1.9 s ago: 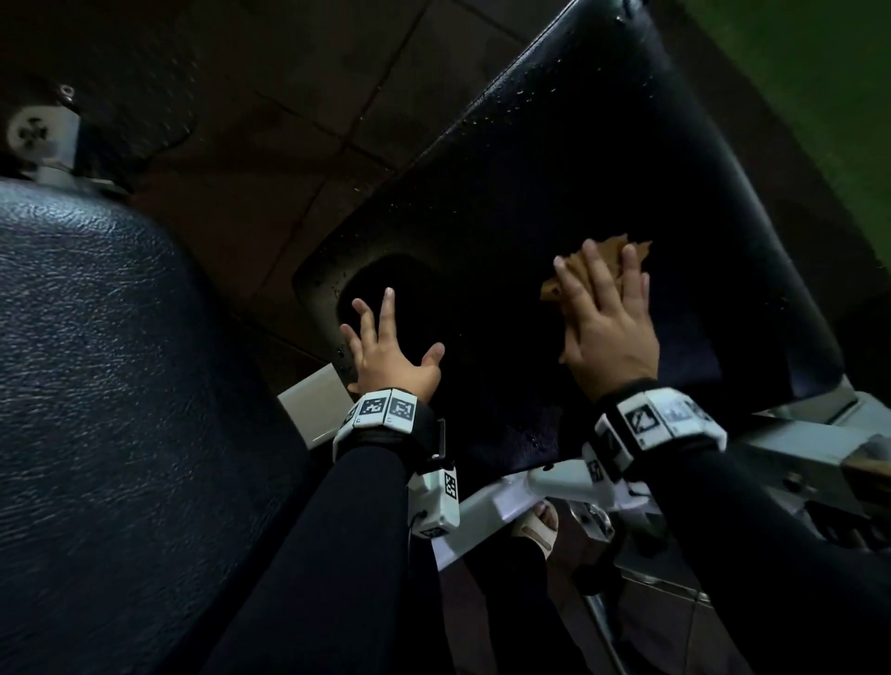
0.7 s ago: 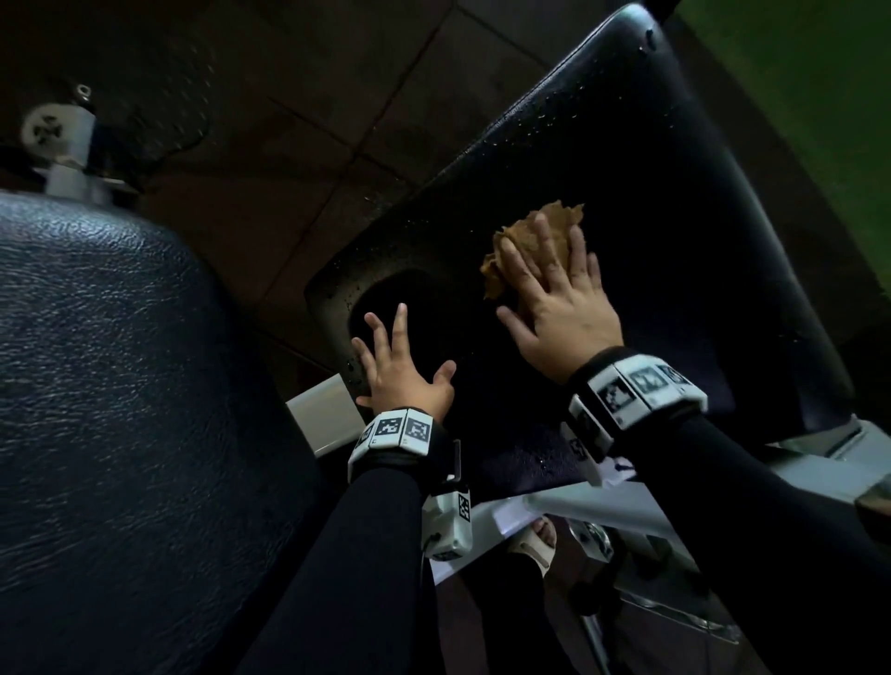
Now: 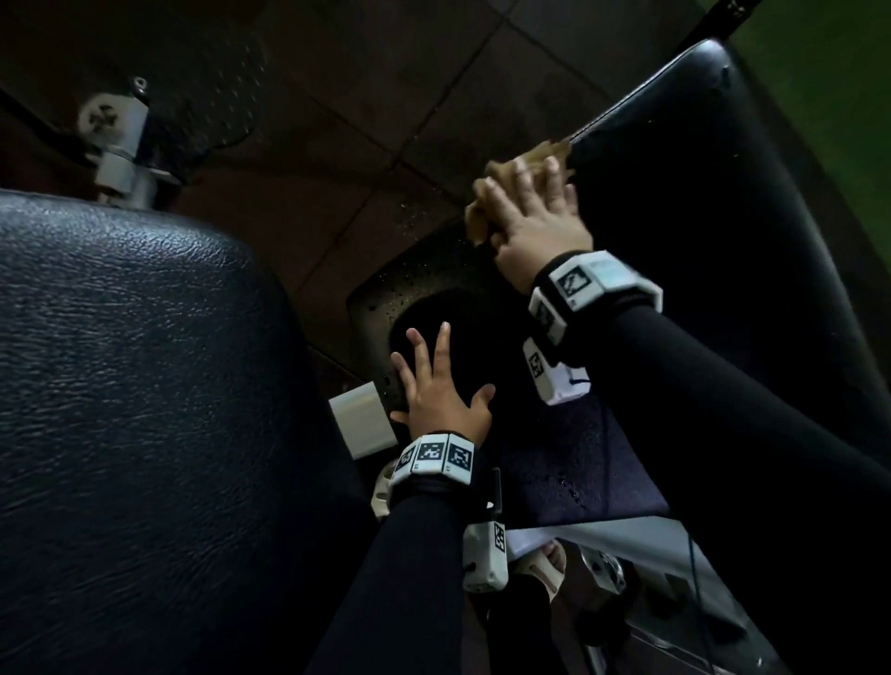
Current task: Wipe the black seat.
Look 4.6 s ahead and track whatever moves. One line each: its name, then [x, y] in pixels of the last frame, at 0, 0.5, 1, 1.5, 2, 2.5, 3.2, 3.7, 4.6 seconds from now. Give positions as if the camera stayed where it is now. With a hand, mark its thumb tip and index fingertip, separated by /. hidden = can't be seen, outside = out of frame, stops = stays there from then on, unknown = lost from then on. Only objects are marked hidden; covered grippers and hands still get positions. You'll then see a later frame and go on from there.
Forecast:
brown cleaning cloth: [517, 185] [607, 215] [524, 250] [560, 185] [605, 289] [805, 420] [886, 413] outside outside
left hand: [489, 386]/[447, 321] [489, 388]/[447, 321] [486, 388]/[444, 321] [486, 387]/[443, 320] [486, 386]/[444, 321] [513, 385]/[465, 324] [517, 393]/[465, 324] stops
right hand: [495, 235]/[485, 176] [592, 260]/[604, 198] [524, 303]/[509, 247] [544, 231]/[532, 168] [605, 343]/[587, 282] [756, 453]/[812, 417] [872, 431]/[881, 404] outside outside

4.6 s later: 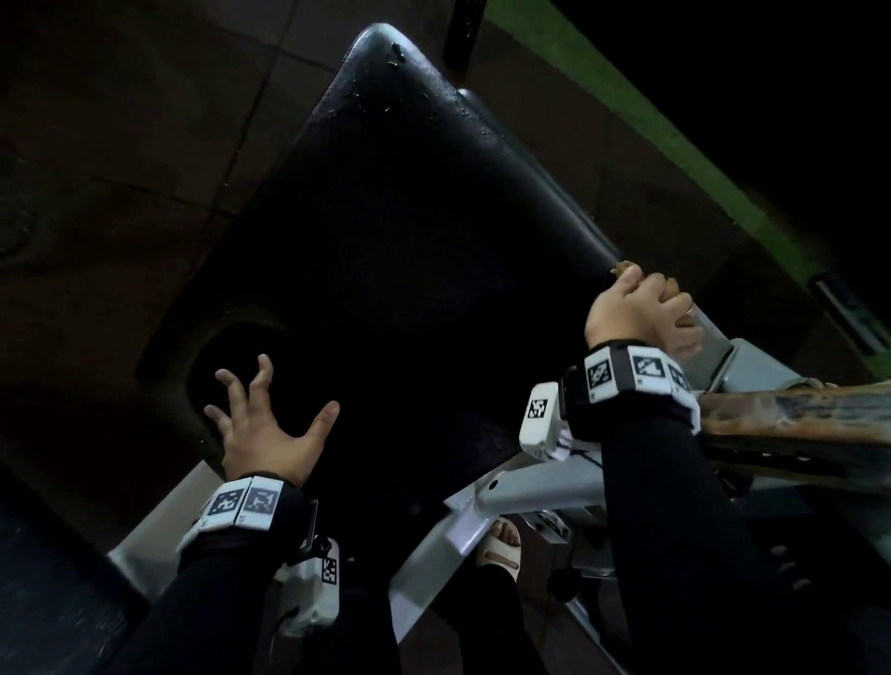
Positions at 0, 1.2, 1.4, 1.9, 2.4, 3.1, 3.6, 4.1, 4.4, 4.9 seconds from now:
brown cleaning cloth: [645, 283] [590, 239] [532, 206] [546, 226] [509, 178] [497, 173] [415, 77] [380, 123] [417, 90] [385, 125]
left hand: [333, 404]/[263, 358] [334, 404]/[268, 364] [336, 403]/[268, 362] [335, 404]/[268, 362] [336, 403]/[259, 356] [335, 402]/[240, 359] stops
right hand: [641, 271]/[651, 280] [572, 234]/[590, 210] [539, 164]/[545, 171] [512, 246]/[544, 201] [472, 203]/[494, 158] [475, 182]/[516, 118] [398, 94]/[441, 41] [397, 189]/[380, 121] [419, 108]/[442, 56] [402, 178]/[385, 114]

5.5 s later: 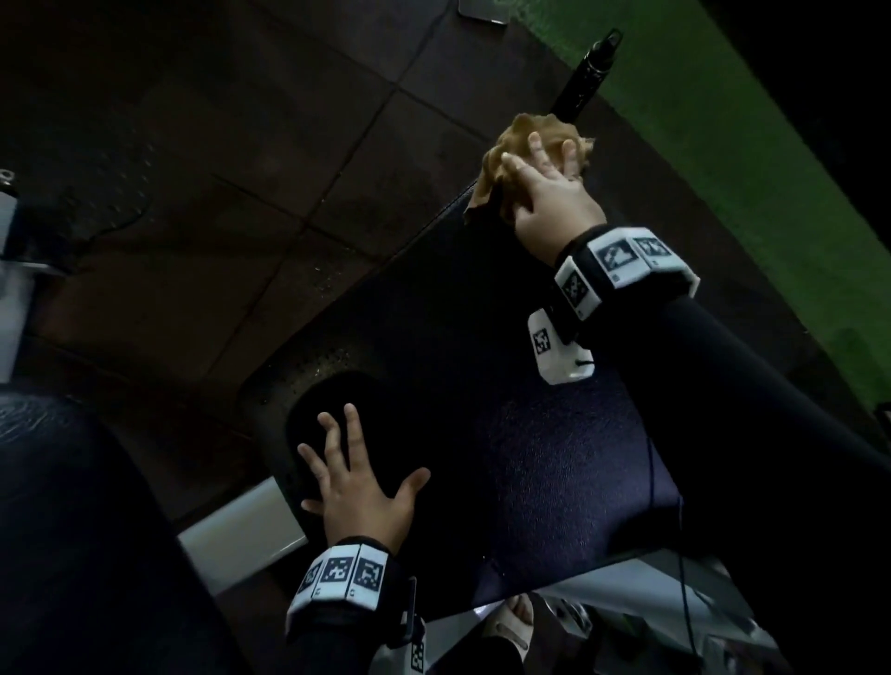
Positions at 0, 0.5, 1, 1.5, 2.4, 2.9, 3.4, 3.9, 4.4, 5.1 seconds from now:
brown cleaning cloth: [529, 157] [513, 380] [510, 527] [525, 521] [491, 563] [376, 555] [455, 521] [377, 563] [352, 454] [320, 467]
left hand: [426, 465]/[342, 406] [423, 466]/[345, 403] [426, 473]/[366, 439] [529, 525]/[475, 505] [512, 578]/[464, 530] [382, 553]/[334, 543] [474, 517]/[430, 484] [381, 554]/[332, 550] [375, 441]/[325, 428] [329, 447]/[280, 456]
right hand: [515, 202]/[503, 152] [515, 448]/[485, 392] [541, 579]/[526, 510] [582, 498]/[626, 442] [581, 498]/[618, 440] [579, 499]/[621, 443] [577, 501]/[620, 442] [547, 479]/[597, 410] [514, 456]/[569, 383] [515, 456]/[566, 383]

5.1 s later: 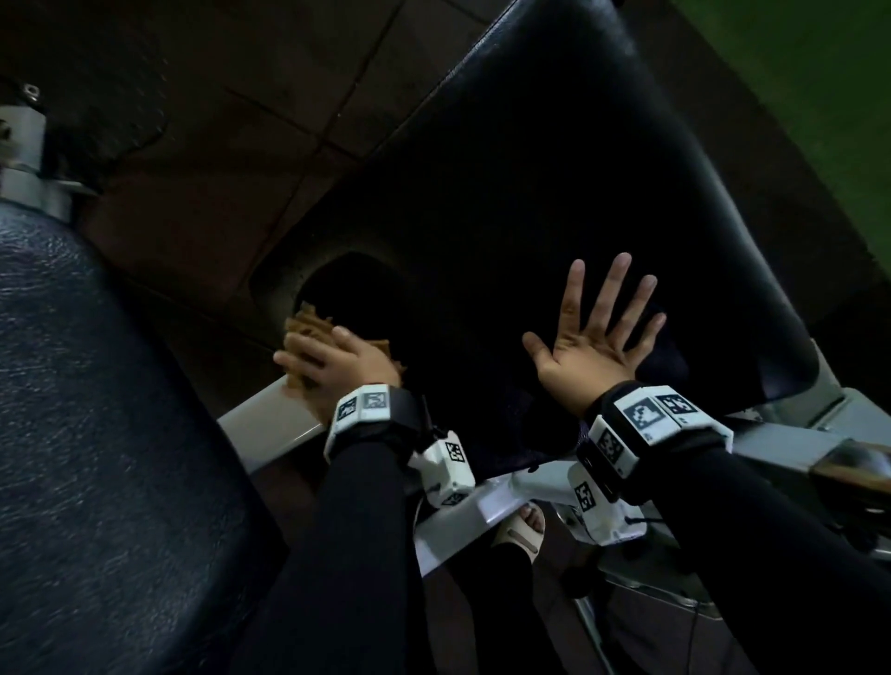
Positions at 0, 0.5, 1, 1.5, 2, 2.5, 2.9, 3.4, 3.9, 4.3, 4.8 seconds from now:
brown cleaning cloth: [329, 351] [421, 303] [314, 268] [388, 243] [306, 297] [307, 243] [289, 282] [350, 183] [425, 104] [482, 32] outside
left hand: [335, 331]/[291, 339] [469, 304]/[427, 263] [328, 266]/[288, 240] [429, 244]/[390, 202] [329, 295]/[289, 276] [328, 234]/[299, 207] [303, 275]/[253, 284] [384, 194]/[336, 165] [431, 120]/[409, 89] [484, 42]/[471, 31] outside
right hand: [515, 335]/[571, 256] [515, 333]/[572, 256] [513, 335]/[571, 256] [513, 335]/[570, 255] [514, 336]/[572, 256] [517, 336]/[574, 257] [540, 299]/[594, 236] [535, 173]/[668, 110] [530, 137]/[671, 82] stops

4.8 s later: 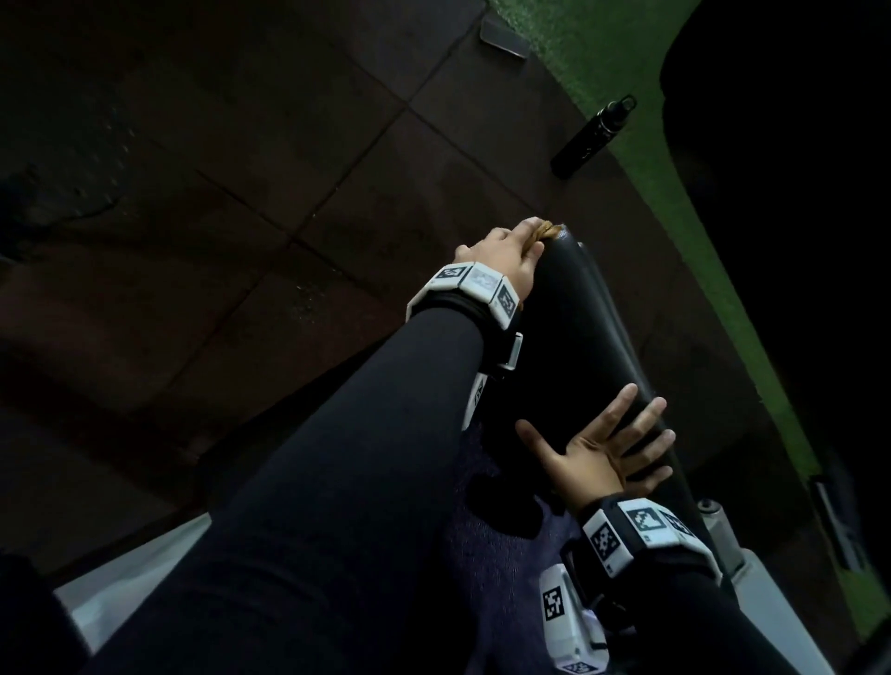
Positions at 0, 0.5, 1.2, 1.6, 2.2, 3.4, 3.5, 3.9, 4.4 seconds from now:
brown cleaning cloth: [543, 231] [528, 241] [438, 293] [372, 339] [337, 359] [225, 422] [223, 425] [246, 567] [239, 539]
left hand: [537, 239]/[537, 217] [543, 249]/[530, 229] [471, 294]/[464, 275] [370, 346]/[373, 328] [336, 375]/[336, 351] [201, 429]/[205, 423] [206, 430]/[208, 423] [262, 567]/[225, 556] [251, 548]/[212, 528]
right hand: [517, 414]/[635, 376] [515, 413]/[637, 377] [512, 415]/[638, 379] [513, 415]/[636, 381] [513, 419]/[636, 385] [515, 424]/[629, 385] [516, 425]/[630, 384] [506, 549]/[581, 491] [498, 565]/[569, 511]

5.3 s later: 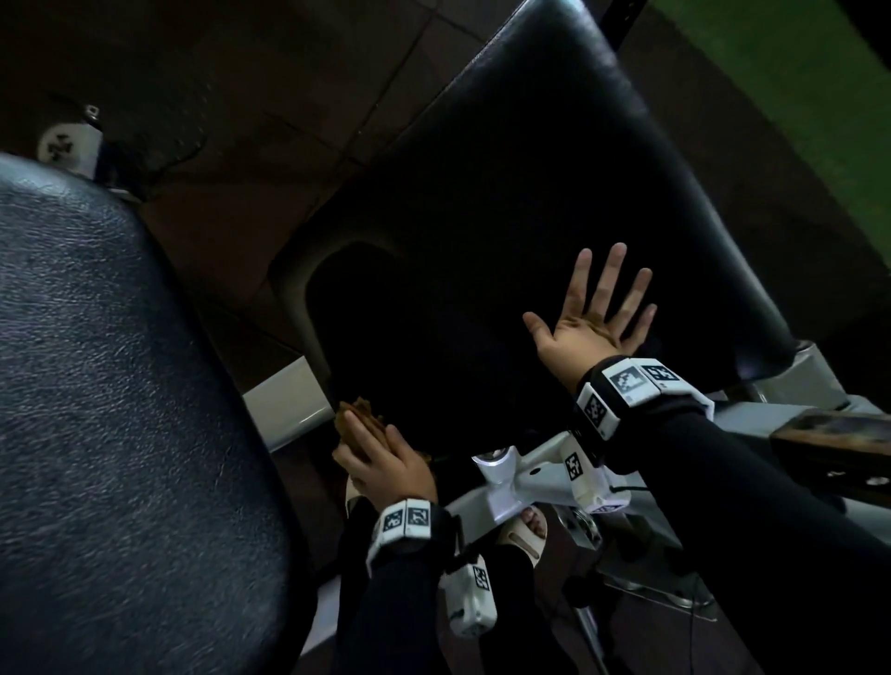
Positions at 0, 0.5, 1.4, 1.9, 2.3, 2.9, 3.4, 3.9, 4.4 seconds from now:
brown cleaning cloth: [365, 425] [429, 345] [430, 335] [470, 340] [603, 410] [605, 409] [644, 402] [567, 424] [516, 441]
left hand: [398, 429]/[356, 415] [444, 371]/[422, 331] [406, 313]/[397, 259] [412, 307]/[397, 257] [471, 363]/[458, 283] [474, 370]/[464, 287] [453, 404]/[466, 292] [446, 412]/[468, 291] [444, 410]/[466, 290]
right hand: [519, 317]/[579, 251] [518, 315]/[579, 247] [417, 355]/[442, 300] [453, 383]/[447, 334] [601, 433]/[615, 391] [589, 390]/[667, 405] [595, 373]/[709, 386] [528, 396]/[624, 418] [471, 413]/[552, 432]

